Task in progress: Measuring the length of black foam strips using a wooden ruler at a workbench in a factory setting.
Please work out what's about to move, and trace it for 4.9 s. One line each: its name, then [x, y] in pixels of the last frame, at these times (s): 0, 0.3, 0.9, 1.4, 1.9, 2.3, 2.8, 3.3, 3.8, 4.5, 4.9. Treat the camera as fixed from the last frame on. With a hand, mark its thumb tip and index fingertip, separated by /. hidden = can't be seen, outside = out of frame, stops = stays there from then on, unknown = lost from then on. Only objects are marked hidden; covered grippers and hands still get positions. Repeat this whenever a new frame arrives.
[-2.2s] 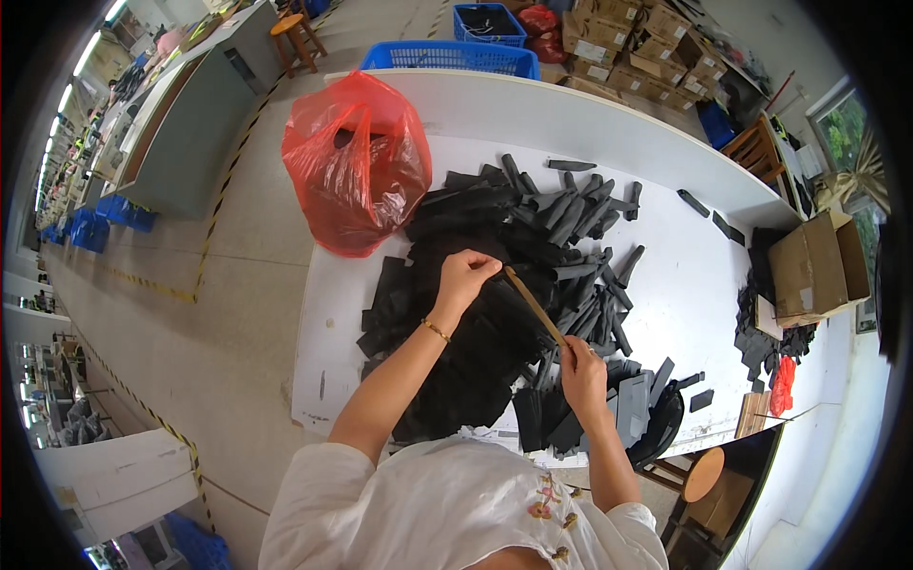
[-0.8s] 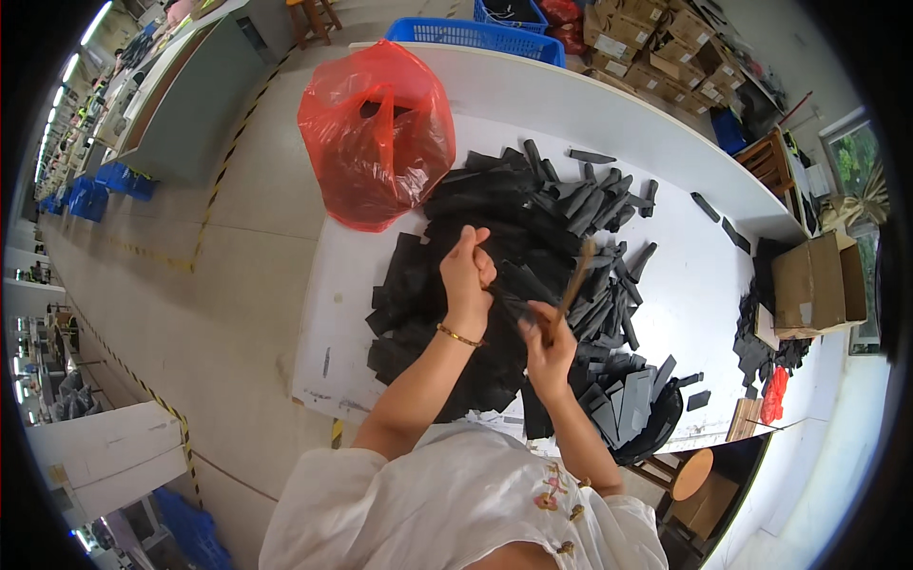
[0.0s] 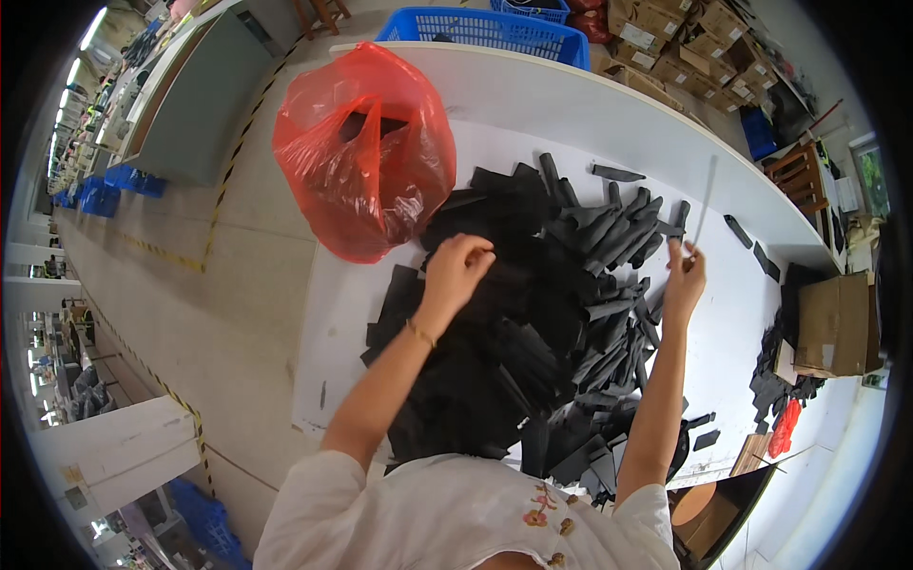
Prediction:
wooden stick: [702, 217] [608, 246] [552, 316] [473, 322] [506, 400] [505, 357] [563, 316] [540, 415] [543, 422] [553, 419] [592, 447]
black fabric sleeve: hidden [478, 231] [532, 294] [469, 309] [472, 341] [503, 358] [537, 386] [535, 442] [535, 442] [535, 442] [543, 473]
left hand: [491, 260]/[486, 261] [477, 237]/[472, 232] [528, 321]/[527, 312] [472, 317]/[485, 313] [457, 291]/[467, 302] [468, 296]/[481, 303] [533, 354]/[550, 345] [440, 380]/[450, 383] [452, 402]/[460, 402] [526, 456]/[536, 448] [535, 472]/[544, 458]
right hand: [680, 245]/[678, 249] [626, 290]/[627, 282] [572, 331]/[565, 315] [495, 377]/[496, 363] [529, 455]/[532, 452] [509, 390]/[522, 384] [551, 367]/[547, 366] [530, 451]/[532, 447] [527, 452]/[535, 446] [542, 452]/[543, 450] [565, 471]/[568, 468]

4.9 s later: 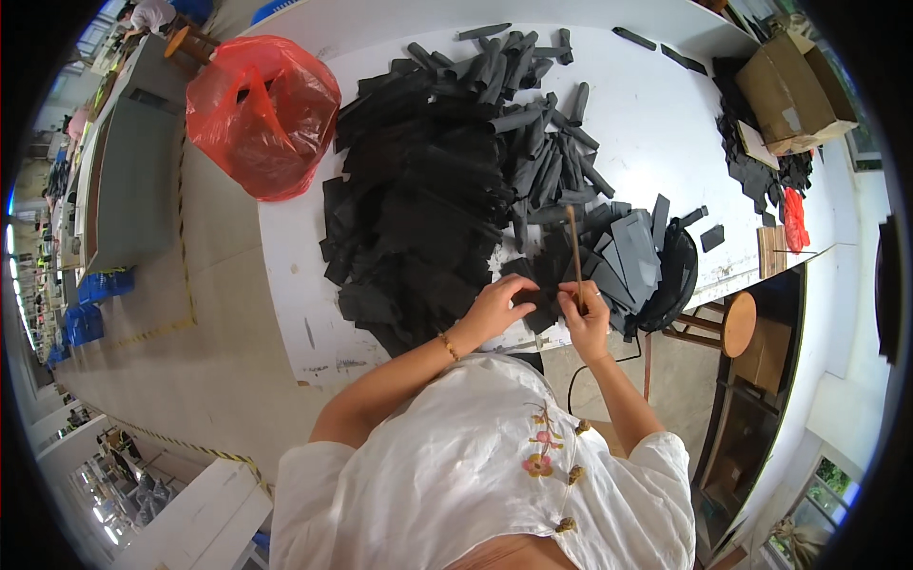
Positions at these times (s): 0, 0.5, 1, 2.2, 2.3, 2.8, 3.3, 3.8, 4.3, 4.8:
wooden stick: [576, 256] [521, 259] [488, 235] [583, 40] [553, 53] [544, 56] [469, 104] [454, 96] [462, 99] [404, 125]
black fabric sleeve: [539, 306] [534, 311] [515, 315] [525, 149] [522, 147] [565, 96] hidden hidden hidden hidden
black fabric sleeve: hidden hidden hidden hidden hidden hidden [393, 104] [398, 87] [405, 89] [397, 126]
left hand: [532, 309]/[532, 290] [517, 297]/[528, 276] [488, 305]/[503, 270] [513, 127]/[514, 123] [507, 116]/[508, 121] [380, 99]/[375, 102] [379, 102]/[377, 100] [397, 92]/[396, 90] [403, 94]/[401, 92] [402, 117]/[417, 115]
right hand: [563, 296]/[564, 290] [550, 296]/[551, 283] [517, 297]/[523, 291] [548, 94]/[542, 97] [528, 111]/[529, 114] [568, 81]/[573, 83] [512, 113]/[510, 110] [502, 101]/[499, 96] [511, 106]/[507, 98] [443, 153]/[441, 143]

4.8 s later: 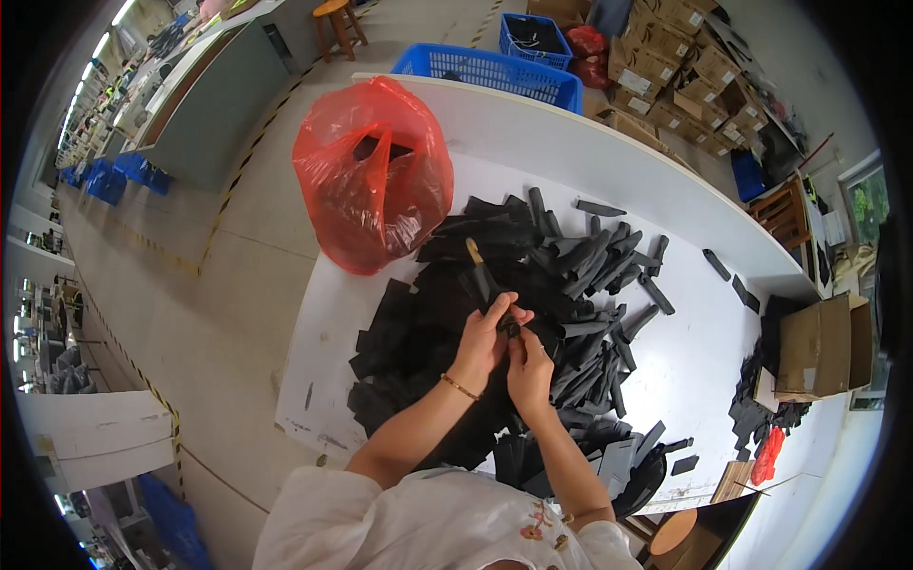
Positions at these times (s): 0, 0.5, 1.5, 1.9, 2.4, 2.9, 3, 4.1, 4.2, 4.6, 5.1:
wooden stick: [495, 295] [493, 376] [683, 254] [680, 227] [621, 249] [564, 269] [563, 273] [503, 374] [500, 398] [595, 330] [699, 296]
black fabric sleeve: [488, 289] [465, 308] [588, 311] [611, 260] [639, 252] [639, 252] [639, 252] hidden hidden hidden hidden
black fabric sleeve: hidden hidden hidden hidden [513, 237] [510, 250] [510, 253] [478, 313] [473, 329] [526, 350] [601, 327]
left hand: [499, 291]/[511, 291] [463, 252]/[475, 260] [563, 332]/[559, 353] [548, 287]/[550, 274] [519, 245]/[516, 241] [500, 242]/[498, 237] [502, 247]/[499, 242] [469, 269]/[481, 282] [461, 260]/[477, 274] [500, 290]/[509, 298] [559, 359]/[552, 382]
right hand: [514, 341]/[517, 330] [520, 423]/[528, 420] [624, 279]/[618, 284] [642, 254]/[632, 258] [666, 275]/[668, 275] [608, 299]/[605, 288] [609, 302]/[606, 291] [518, 418]/[521, 413] [524, 444]/[529, 443] [549, 357]/[551, 355] [653, 287]/[641, 294]

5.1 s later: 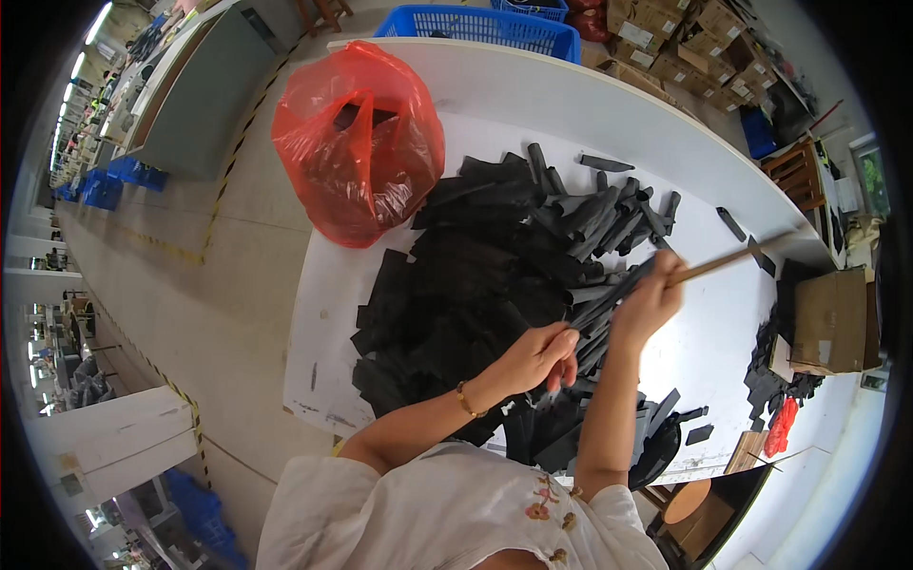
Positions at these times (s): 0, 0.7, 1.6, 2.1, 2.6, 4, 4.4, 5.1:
wooden stick: [718, 264] [557, 258] [489, 270] [506, 335] [542, 369] [670, 265] [690, 238] [594, 247]
black fabric sleeve: hidden [492, 211] [476, 261] [487, 289] [518, 302] [568, 324] [612, 283] hidden
left hand: [566, 331]/[559, 356] [477, 219]/[476, 210] [497, 272]/[511, 272] [482, 250]/[495, 258] [496, 255]/[523, 263] [549, 347]/[548, 347] [548, 279]/[539, 285] [524, 211]/[522, 205]
right hand: [667, 252]/[654, 259] [596, 286]/[598, 279] [520, 315]/[523, 301] [519, 371]/[522, 366] [549, 412]/[549, 411] [610, 297]/[609, 295] [641, 266]/[637, 273] [641, 284]/[640, 271]

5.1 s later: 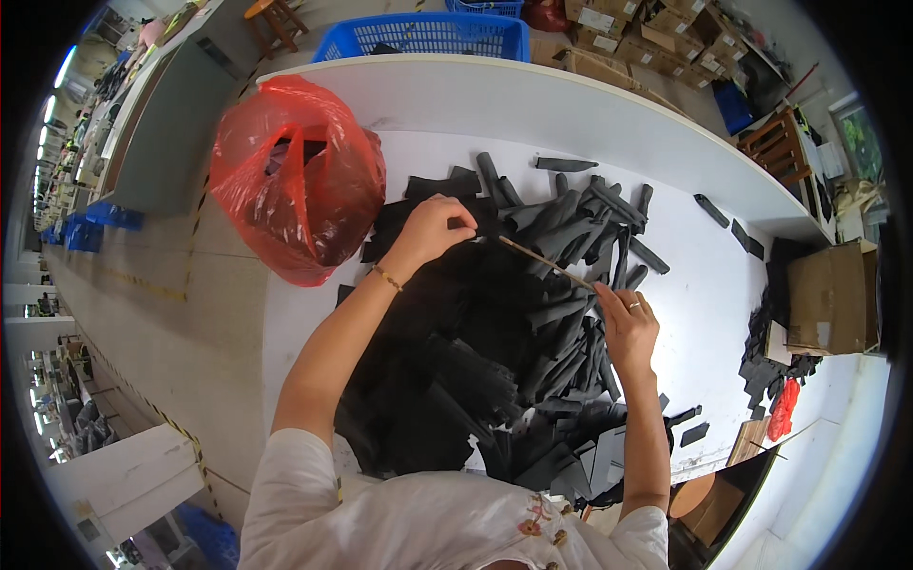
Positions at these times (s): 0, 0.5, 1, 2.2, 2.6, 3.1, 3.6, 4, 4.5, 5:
wooden stick: [551, 265] [507, 327] [449, 350] [495, 324] [722, 240] [567, 239] [539, 264] [518, 333] [444, 344] [481, 423]
black fabric sleeve: [482, 232] [479, 335] [429, 340] [488, 398] [626, 264] hidden hidden hidden hidden hidden
black fabric sleeve: hidden hidden hidden hidden hidden [466, 199] [468, 227] [501, 302] [437, 331] [453, 361]
left hand: [471, 232]/[468, 226] [478, 328]/[464, 291] [442, 343]/[457, 333] [501, 395]/[507, 391] [489, 372]/[485, 397] [462, 196]/[460, 192] [453, 236]/[451, 229] [488, 335]/[489, 324] [430, 352]/[444, 346] [431, 334]/[450, 341]
right hand: [608, 300]/[605, 286] [523, 358]/[523, 341] [468, 398]/[471, 389] [513, 372]/[516, 379] [673, 254]/[663, 262] [603, 276]/[602, 265] [590, 305]/[589, 291] [533, 351]/[529, 331] [465, 401]/[465, 386] [496, 464]/[494, 459]

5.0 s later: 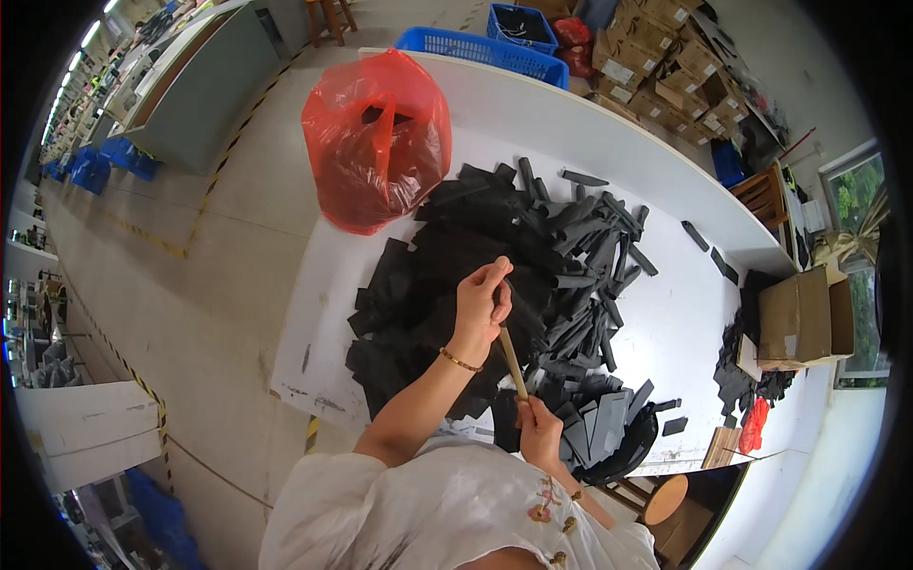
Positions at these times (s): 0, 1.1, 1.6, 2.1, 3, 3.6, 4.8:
wooden stick: [512, 361] [584, 347] [564, 235] [610, 253] [653, 283] [602, 269] [590, 263]
black fabric sleeve: [499, 298] [579, 284] [587, 269] [570, 288] [561, 306] [538, 315] hidden
left hand: [499, 259]/[509, 270] [487, 266]/[489, 267] [491, 270]/[494, 273] [560, 277]/[559, 270] [520, 297]/[525, 296] [507, 300]/[509, 291] [477, 193]/[473, 188]
right hand: [523, 400]/[519, 398] [571, 384]/[573, 388] [586, 266]/[590, 264] [576, 289]/[578, 290] [610, 299]/[599, 303] [543, 308]/[546, 308] [613, 298]/[614, 295]

